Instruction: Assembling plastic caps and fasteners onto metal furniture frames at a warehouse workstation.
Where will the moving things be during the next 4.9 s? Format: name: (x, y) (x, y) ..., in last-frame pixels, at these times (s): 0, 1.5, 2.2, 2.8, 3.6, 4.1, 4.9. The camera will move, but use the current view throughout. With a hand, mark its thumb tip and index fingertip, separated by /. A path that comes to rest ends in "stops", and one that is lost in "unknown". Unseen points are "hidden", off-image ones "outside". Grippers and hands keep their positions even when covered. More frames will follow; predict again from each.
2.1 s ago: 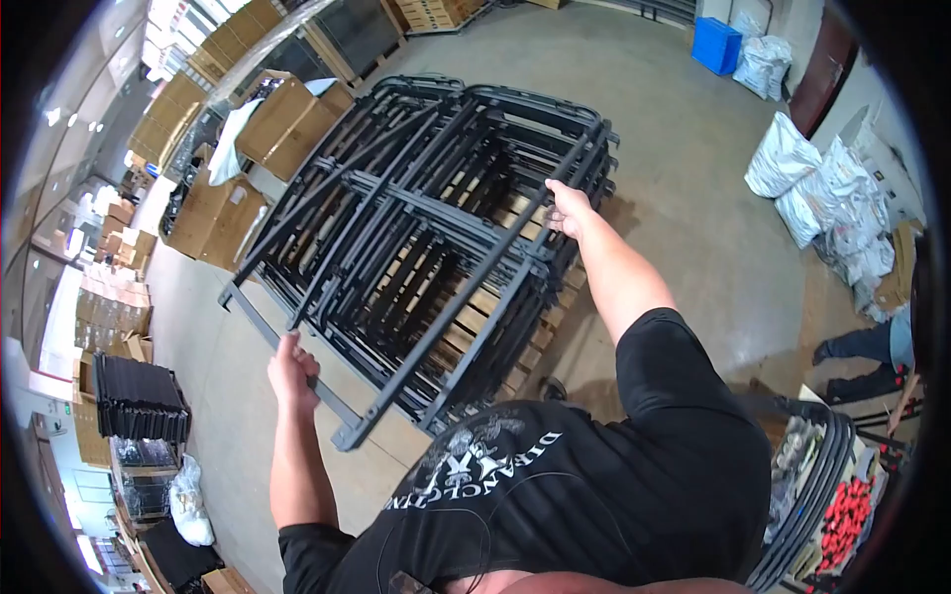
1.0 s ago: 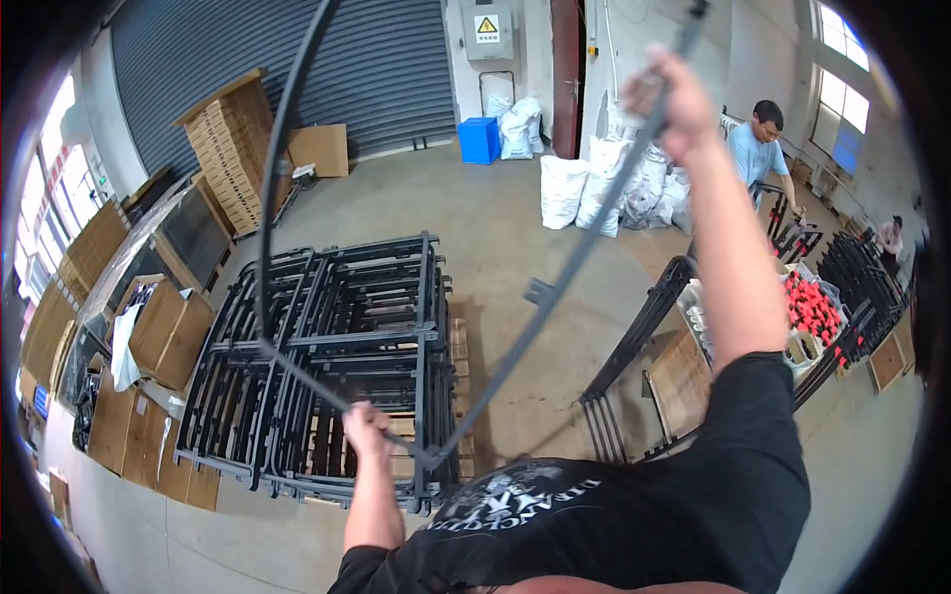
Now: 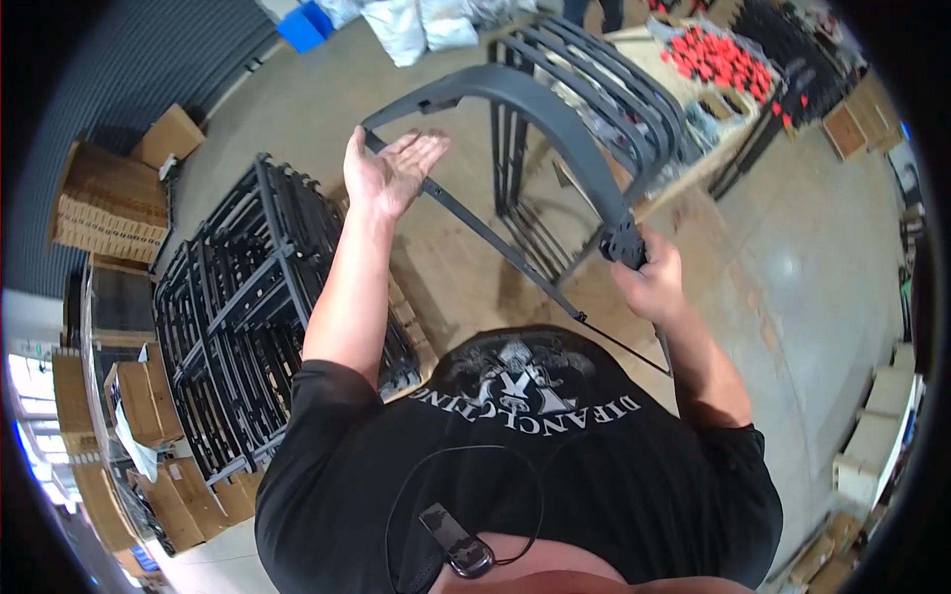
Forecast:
dark gray metal frame: (513, 208) (537, 184) (548, 166) (558, 169) stops
dark gray metal frame: hidden hidden hidden hidden (213, 398) (213, 398) (176, 408)
left hand: (362, 129)/(421, 130) (523, 86)/(528, 97) (546, 60)/(557, 74) (458, 273)/(464, 283) (339, 428)/(327, 431) (250, 468)/(255, 466) (170, 463)/(178, 465)
right hand: (620, 258)/(624, 245) (607, 327)/(615, 330) (636, 384)/(637, 389) (634, 377)/(636, 378) (432, 292)/(437, 291) (509, 310)/(512, 307) (345, 386)/(351, 380)

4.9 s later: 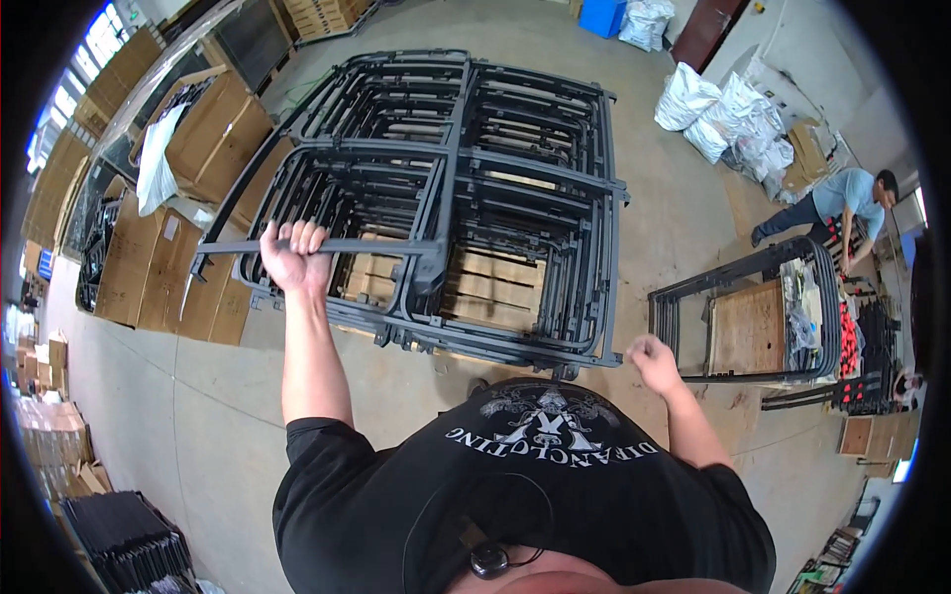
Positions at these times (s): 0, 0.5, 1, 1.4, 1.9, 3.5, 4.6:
dark gray metal frame: (349, 171) (385, 118) (515, 124) (481, 106) (359, 113) (833, 411) (735, 349)
left hand: (271, 224)/(284, 241) (437, 137)/(421, 160) (604, 239)/(575, 256) (589, 247)/(566, 260) (524, 343)/(490, 349) (712, 403)/(707, 405) (801, 280)/(801, 286)
right hand: (630, 355)/(632, 353) (609, 374)/(614, 374) (688, 184)/(671, 177) (566, 231)/(542, 253) (503, 229)/(491, 256) unknown

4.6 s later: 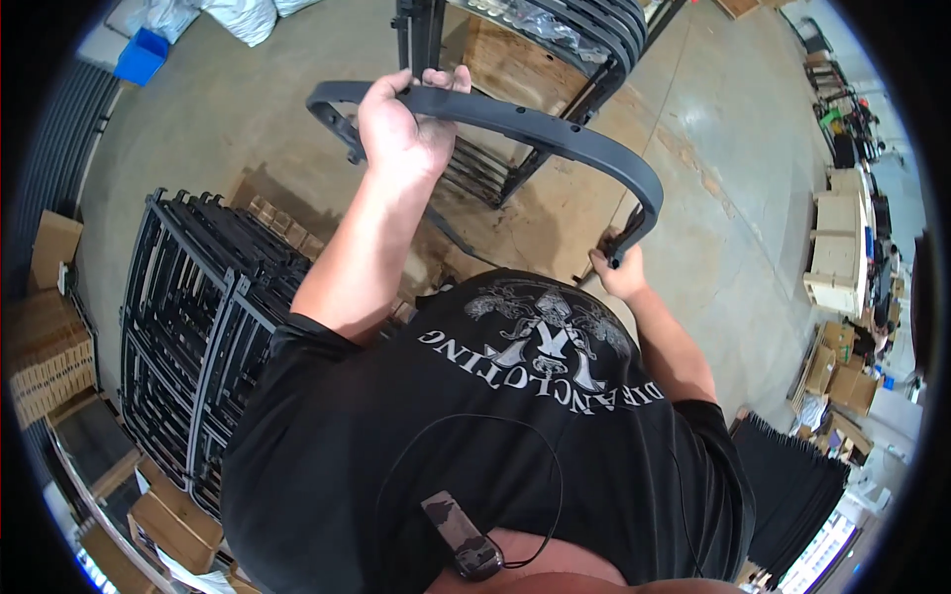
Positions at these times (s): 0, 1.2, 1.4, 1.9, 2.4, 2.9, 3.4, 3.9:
dark gray metal frame: (490, 171) (461, 93) (466, 85) (477, 92) stops
dark gray metal frame: hidden hidden hidden (308, 342) (272, 485) (294, 542) (275, 517) (280, 513)
left hand: (405, 77)/(420, 79) outside outside (482, 13)/(495, 26) (352, 369)/(331, 381) (372, 404)/(371, 414) (403, 424)/(401, 435) (397, 457)/(407, 460)
right hand: (595, 253)/(601, 250) (566, 170)/(567, 174) (607, 203)/(607, 212) (626, 221)/(625, 224) (583, 225)/(584, 221) (365, 240)/(365, 236) (353, 284)/(355, 281) (248, 345)/(243, 333)

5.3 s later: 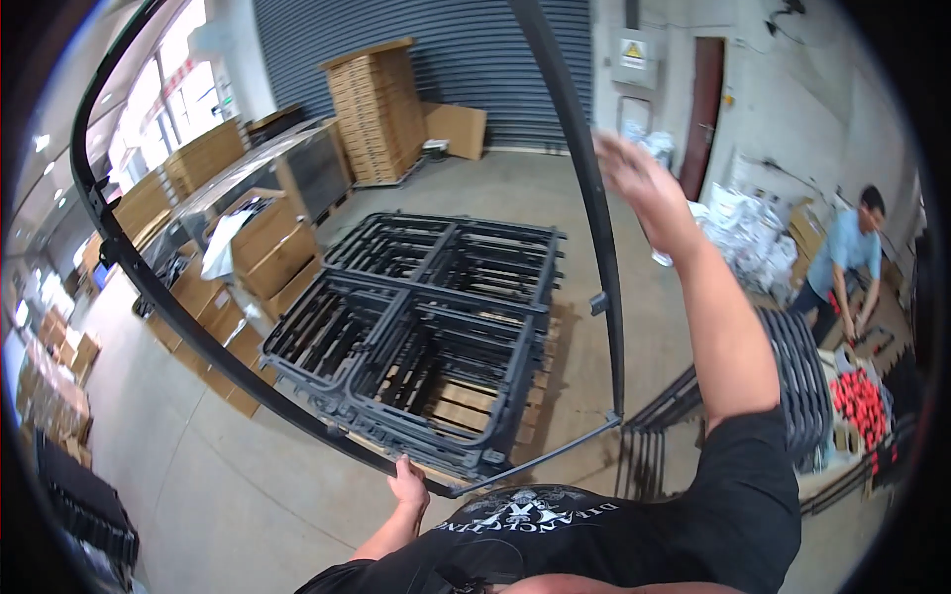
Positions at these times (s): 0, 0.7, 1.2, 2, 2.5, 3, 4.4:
dark gray metal frame: (357, 223) (788, 431) (735, 444) (722, 398) (728, 398) (733, 396) (673, 409)
left hand: (403, 455)/(409, 468) (618, 464)/(611, 468) (692, 344)/(698, 358) (733, 349)/(732, 351) (747, 355)/(749, 352) (753, 358)/(755, 356) (468, 434)/(458, 436)
right hand: (614, 185)/(601, 147) (779, 513)/(786, 514) (705, 533)/(709, 536) outside outside outside (654, 521)/(654, 523)

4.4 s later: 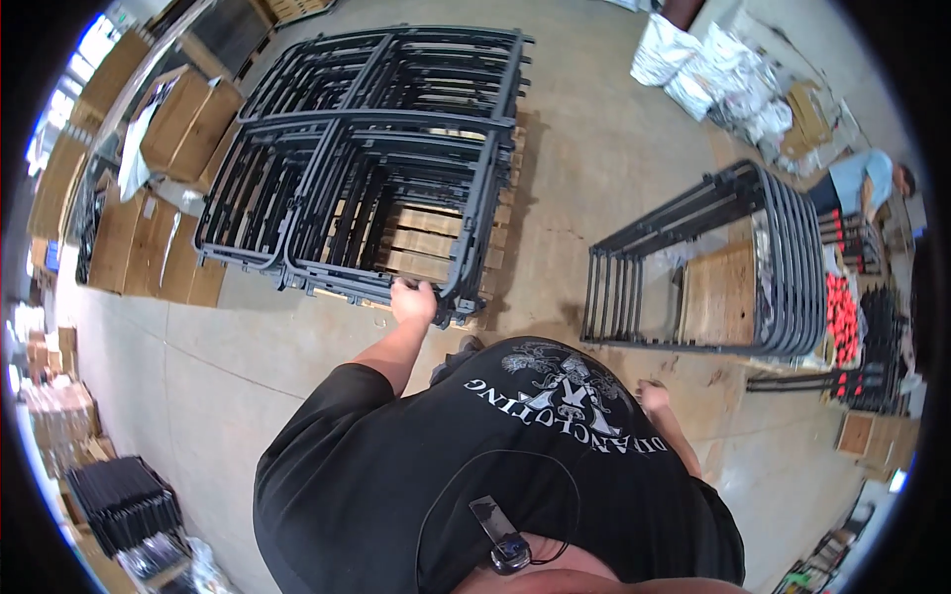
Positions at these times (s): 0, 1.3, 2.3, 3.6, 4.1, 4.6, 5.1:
dark gray metal frame: (386, 77) (394, 50) (345, 91) (587, 262) (555, 213) (766, 262) (790, 488)
left hand: (425, 285)/(415, 288) (465, 389)/(466, 398) (390, 402)/(393, 406) (419, 215)/(417, 227) (407, 147)/(410, 158) outside/(570, 14) unknown
right hand: (639, 381)/(639, 381) (508, 52)/(509, 61) (473, 60)/(492, 83) (810, 438)/(792, 459) (731, 486)/(719, 488) (655, 541)/(646, 540) (558, 516)/(552, 510)

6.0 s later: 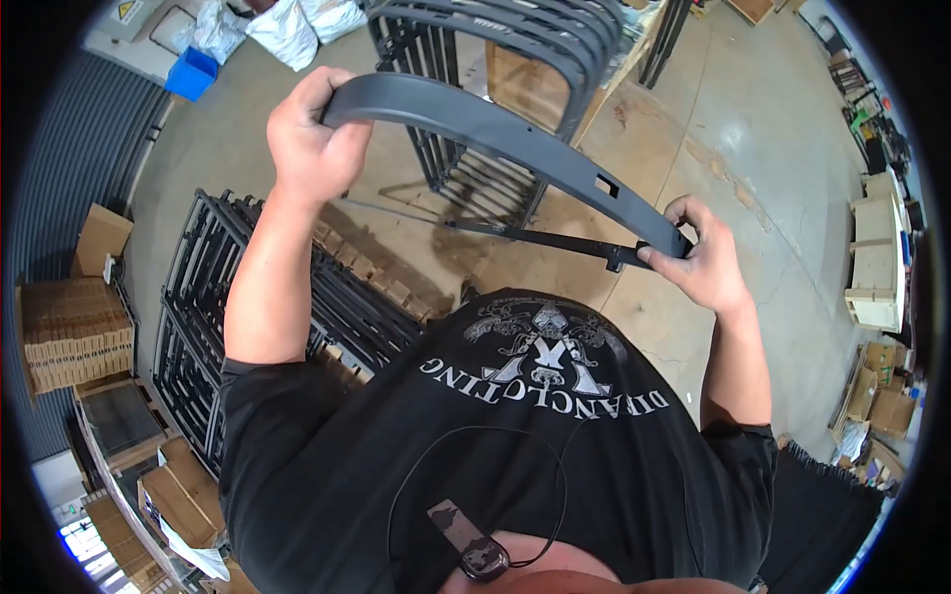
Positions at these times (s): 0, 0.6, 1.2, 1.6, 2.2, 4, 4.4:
dark gray metal frame: (498, 171) (470, 169) (479, 158) (473, 128) (481, 115) stops
dark gray metal frame: (290, 328) (290, 328) (290, 328) (290, 328) (290, 328) (251, 264) (258, 239)
left hand: (369, 100)/(365, 96) (327, 73)/(325, 87) (348, 61)/(344, 71) (360, 54)/(339, 53) (376, 297)/(366, 298) (297, 454)/(300, 452) (323, 404)/(324, 404)
right hand: (655, 259)/(670, 222) (459, 146)/(480, 129) (445, 116)/(470, 100) (468, 86)/(481, 65) (620, 282)/(623, 280) (170, 438)/(178, 434) (186, 518)/(198, 514)

